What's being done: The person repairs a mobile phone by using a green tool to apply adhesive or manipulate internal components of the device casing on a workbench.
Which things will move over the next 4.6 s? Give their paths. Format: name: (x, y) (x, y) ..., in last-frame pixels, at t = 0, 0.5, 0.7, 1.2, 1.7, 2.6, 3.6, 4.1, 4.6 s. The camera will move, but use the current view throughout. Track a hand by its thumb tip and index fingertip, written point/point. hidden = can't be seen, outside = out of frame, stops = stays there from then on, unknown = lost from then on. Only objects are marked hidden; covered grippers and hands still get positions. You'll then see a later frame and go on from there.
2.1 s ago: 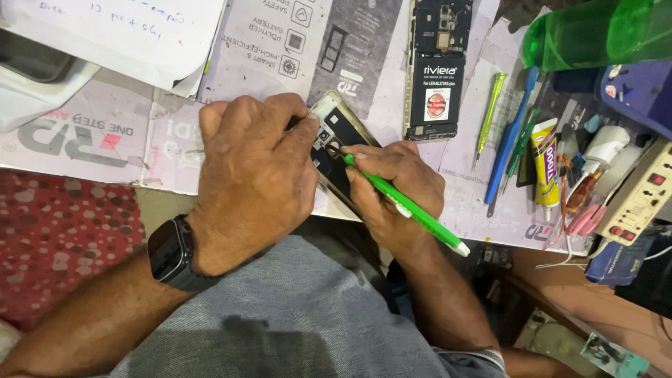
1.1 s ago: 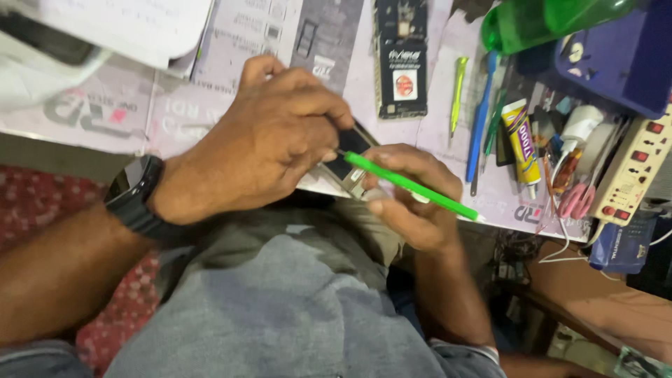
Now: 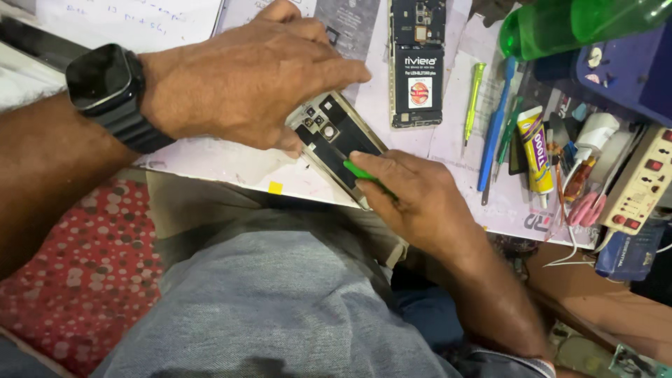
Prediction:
left hand: (293, 158)/(364, 73) (302, 169)/(385, 51) (302, 165)/(386, 50) (304, 170)/(390, 60) (307, 169)/(392, 60) (307, 168)/(389, 63) (309, 166)/(389, 63) (307, 167)/(384, 66) (306, 169)/(383, 63)
right hand: (362, 189)/(356, 158) (360, 181)/(354, 152) (360, 180)/(354, 149) (351, 176)/(354, 153) (352, 175)/(354, 155) (352, 171)/(353, 153) (344, 174)/(347, 156) (352, 168)/(355, 155) (353, 166)/(354, 154)

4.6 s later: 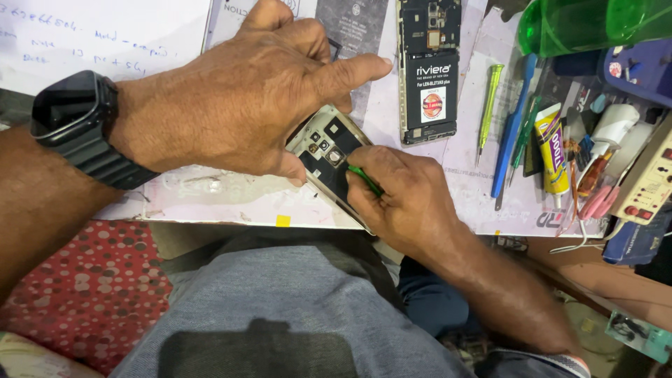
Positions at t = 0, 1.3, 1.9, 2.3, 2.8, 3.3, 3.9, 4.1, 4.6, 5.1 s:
green craft knife tool: (368, 181) (366, 179) (365, 180) (358, 188) (365, 182) (366, 179) (364, 188) (377, 181) (383, 195) (364, 171)
gold phone back casing: (337, 168) (336, 169) (337, 170) (337, 166) (338, 169) (338, 170) (337, 168) (341, 175) (327, 166) (299, 171)
left hand: (302, 183)/(385, 67) (306, 178)/(388, 69) (304, 182)/(385, 70) (302, 180)/(385, 67) (306, 181)/(385, 70) (305, 180)/(386, 72) (303, 181)/(388, 71) (296, 181)/(375, 89) (311, 131)/(294, 68) (306, 107)/(307, 96)
right hand: (353, 177)/(354, 165) (350, 180)/(352, 166) (351, 178)/(352, 168) (344, 189)/(347, 174) (351, 180)/(353, 168) (351, 179)/(356, 168) (350, 192)/(351, 177) (373, 191)/(375, 178) (378, 201)/(382, 190) (355, 181)/(359, 158)

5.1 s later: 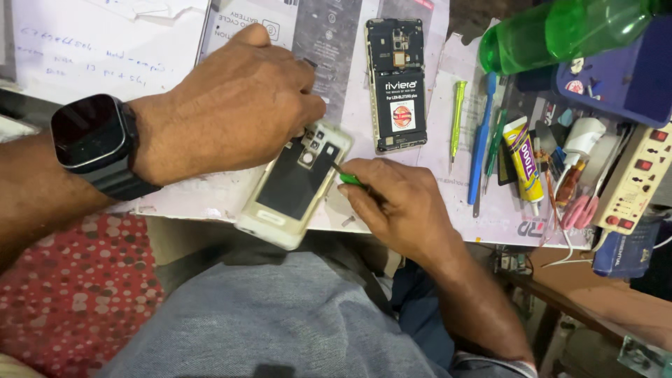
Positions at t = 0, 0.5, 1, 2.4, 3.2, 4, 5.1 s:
green craft knife tool: (353, 181) (392, 225) (373, 205) (347, 169) (435, 212) (435, 204) (437, 200)
gold phone back casing: (296, 182) (302, 175) (305, 180) (308, 182) (315, 179) stops
left hand: (301, 127)/(302, 118) (312, 121)/(304, 116) (317, 132)/(315, 118) (320, 132)/(320, 115) (319, 130)/(318, 109) (317, 126)/(319, 113) (319, 129)/(323, 112)
right hand: (345, 190)/(348, 169) (365, 190)/(361, 173) (373, 207)/(380, 163) (350, 179)/(347, 159) (342, 167)/(351, 156) (339, 162)/(346, 153) (333, 167)/(342, 157)

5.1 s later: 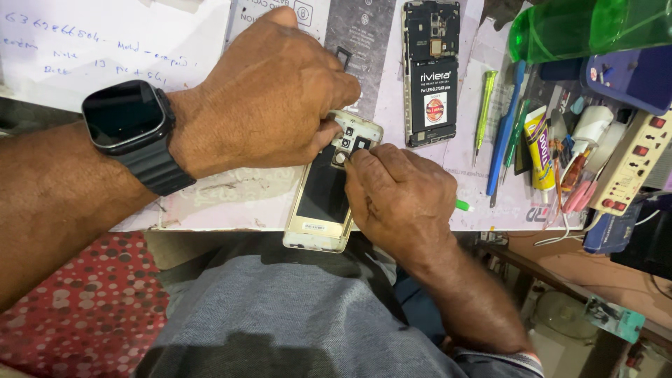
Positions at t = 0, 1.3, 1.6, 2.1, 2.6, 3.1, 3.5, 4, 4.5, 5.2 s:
green craft knife tool: (461, 205) (462, 198) (463, 192) (460, 197) (457, 202) (462, 193) (460, 195) (459, 198) (458, 196) (460, 189)

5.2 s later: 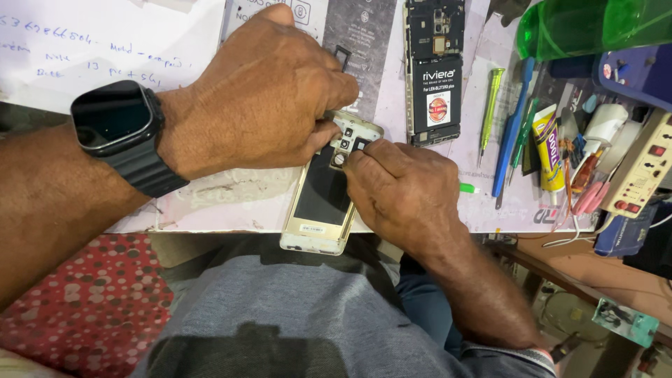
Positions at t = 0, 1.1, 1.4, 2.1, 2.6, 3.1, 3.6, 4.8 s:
green craft knife tool: (466, 188) (465, 187) (463, 186) (458, 194) (458, 192) (402, 195) (401, 197) (437, 188)
gold phone back casing: (328, 184) (327, 183) (328, 183) (327, 183) (327, 182) (327, 179) (346, 176) (352, 162)
left hand: (332, 127)/(333, 105) (330, 126)/(330, 107) (328, 127)/(332, 104) (326, 125)/(330, 104) (325, 127)/(325, 106) (324, 121)/(326, 104) (313, 143)/(325, 99) (296, 176)/(308, 113)
right hand: (350, 169)/(354, 160) (346, 168)/(352, 161) (346, 165)/(353, 158) (348, 162)/(358, 158) (346, 172)/(351, 163) (378, 184)/(386, 181) (380, 186)/(385, 169) (412, 193)/(438, 166)

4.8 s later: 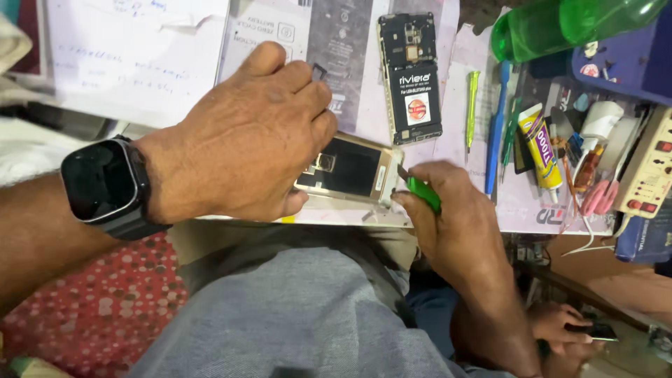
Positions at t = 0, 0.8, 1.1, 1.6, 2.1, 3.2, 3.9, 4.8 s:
green craft knife tool: (422, 191) (359, 181) (360, 173) (356, 170) (355, 171) (429, 202) (431, 190) (433, 189)
gold phone back casing: (341, 168) (333, 147) (335, 146) (337, 135) stops
left hand: (291, 182)/(299, 125) (323, 207)/(284, 146) (328, 213)/(289, 149) (328, 206)/(299, 137) (330, 211)/(306, 129) stops
right hand: (401, 197)/(421, 169) (344, 179)/(351, 165) (344, 165)/(350, 152) (337, 162)/(342, 154) stops

